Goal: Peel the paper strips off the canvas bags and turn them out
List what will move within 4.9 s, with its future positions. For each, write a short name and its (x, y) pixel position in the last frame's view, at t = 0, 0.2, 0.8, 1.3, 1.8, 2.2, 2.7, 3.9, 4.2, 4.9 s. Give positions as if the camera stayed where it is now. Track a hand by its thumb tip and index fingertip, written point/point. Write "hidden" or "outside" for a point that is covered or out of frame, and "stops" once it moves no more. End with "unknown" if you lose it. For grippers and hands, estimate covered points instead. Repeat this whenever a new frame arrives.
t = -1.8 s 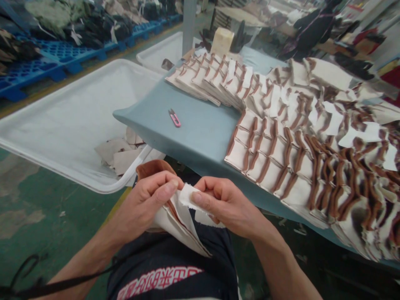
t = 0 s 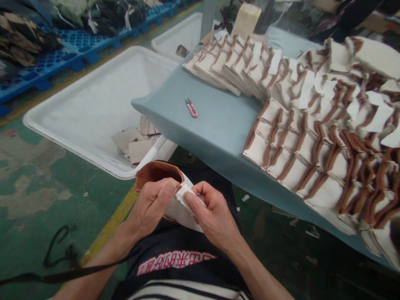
cream canvas bag with brown lining: (172, 200) (173, 197) (180, 201) (190, 193) (207, 210) (201, 205) (207, 207) (202, 207) (203, 210) (200, 224)
white paper strip: (184, 196) (188, 192) (201, 220) (208, 219) (213, 238) (211, 230) (216, 227) (207, 226) (208, 237) (217, 256)
left hand: (179, 183)/(178, 202) (184, 190)/(179, 203) (184, 185)/(176, 201) (201, 193)/(185, 209) (207, 197)/(192, 214) (206, 195)/(201, 209) (199, 184)/(209, 190) (198, 187)/(205, 196) (191, 199)/(206, 203) (201, 207)/(191, 215)
right hand: (182, 193)/(191, 202) (181, 193)/(190, 203) (198, 230)/(209, 244) (218, 214)/(221, 192) (190, 211)/(225, 206) (211, 189)/(220, 205) (218, 189)/(223, 195) (214, 185)/(220, 200) (213, 187)/(219, 211) (207, 216)/(225, 221)

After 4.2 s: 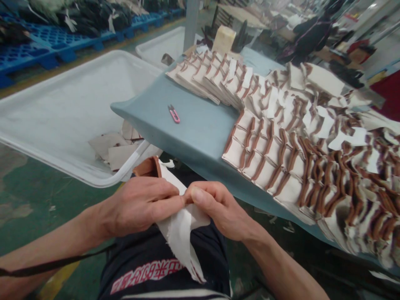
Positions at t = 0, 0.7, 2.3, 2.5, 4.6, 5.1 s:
cream canvas bag with brown lining: (178, 212) (176, 222) (177, 230) (177, 226) hidden hidden
white paper strip: (181, 238) (189, 255) (160, 265) (160, 255) hidden hidden
left hand: (168, 202)/(183, 206) (176, 209)/(167, 219) (168, 224)/(148, 231) (160, 214)/(145, 221) unknown
right hand: (183, 188)/(194, 212) (176, 216)/(198, 221) (173, 243)/(192, 232) (177, 216)/(186, 218) (264, 164)/(246, 176) unknown

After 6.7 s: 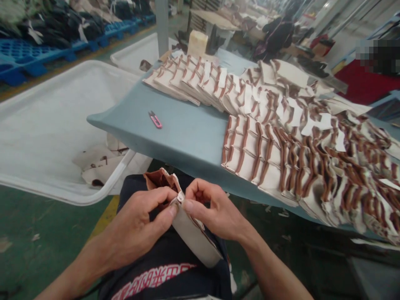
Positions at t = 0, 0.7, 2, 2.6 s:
cream canvas bag with brown lining: (191, 227) (182, 229) (160, 213) (177, 211)
left hand: (175, 203)/(176, 218) (178, 200)/(173, 218) (164, 199)/(158, 219) (179, 197)/(181, 214)
right hand: (175, 203)/(189, 204) (176, 198)/(185, 208) (165, 210)/(174, 216) (187, 206)/(191, 216)

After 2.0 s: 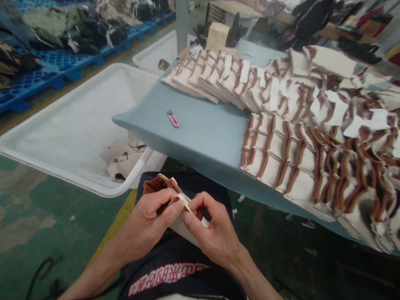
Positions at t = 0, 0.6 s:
cream canvas bag with brown lining: (178, 215) (195, 215)
left hand: (182, 201)/(176, 221) (198, 200)/(199, 218)
right hand: (183, 213)/(192, 219) (205, 210)/(209, 221)

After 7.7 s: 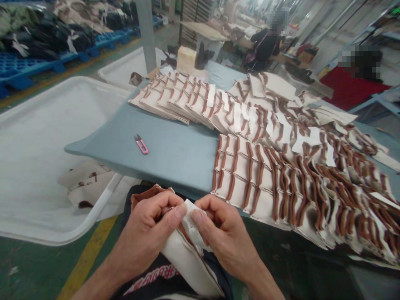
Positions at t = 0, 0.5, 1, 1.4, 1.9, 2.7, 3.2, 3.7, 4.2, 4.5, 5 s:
cream canvas bag with brown lining: (181, 250) (186, 246) (173, 238) (162, 237) (158, 236) (160, 227) (172, 236) (177, 233) (179, 246) (172, 252) (178, 245)
white paper strip: (193, 218) (190, 210) (185, 216) (172, 221) (168, 223) (179, 234) (186, 252) (181, 267) (181, 274) stops
left hand: (188, 207)/(182, 224) (177, 193)/(176, 217) (157, 184)/(157, 221) (151, 198)/(160, 231) (149, 208)/(162, 232) (165, 200)/(160, 218) (178, 223)/(167, 243) (178, 228)/(158, 249) (182, 227)/(157, 249) (172, 236)/(165, 259) (173, 233)/(171, 255)
right hand: (188, 208)/(192, 224) (188, 202)/(195, 218) (186, 208)/(188, 226) (172, 214)/(176, 233) (168, 218)/(172, 234) (189, 252)/(195, 272) (166, 254)/(177, 205) (160, 258)/(190, 233) (168, 238)/(188, 241) (179, 237)/(189, 241) (187, 238)/(194, 239)

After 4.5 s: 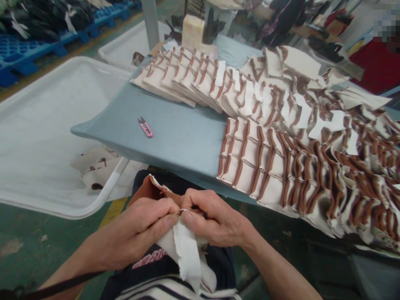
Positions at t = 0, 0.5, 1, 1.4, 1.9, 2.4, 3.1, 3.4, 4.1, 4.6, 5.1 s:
cream canvas bag with brown lining: (175, 229) (182, 223) (183, 221) (182, 220) (170, 212) (173, 206) (156, 190) (153, 189) (164, 218) (172, 224) (181, 223)
white paper strip: (187, 250) (187, 247) (188, 249) (187, 246) (188, 223) (188, 209) (183, 207) (181, 202) (182, 236) (192, 258) (189, 262)
left hand: (175, 215)/(168, 235) (176, 211)/(174, 231) (179, 213)/(176, 224) (179, 210)/(163, 227) (175, 204)/(173, 224) (174, 187)/(168, 205) (153, 169)/(151, 179) (148, 168)/(146, 178) (170, 203)/(165, 220) (179, 213)/(163, 236) (184, 216)/(178, 235)
right hand: (182, 215)/(193, 220) (190, 217)/(197, 218) (191, 219)/(199, 218) (195, 215)/(194, 217) (183, 226)/(196, 231) (185, 209)/(195, 206) (206, 251)/(206, 269) (210, 244)/(207, 263) (208, 215)/(203, 212) (169, 249)/(175, 206) (189, 219)/(204, 230)

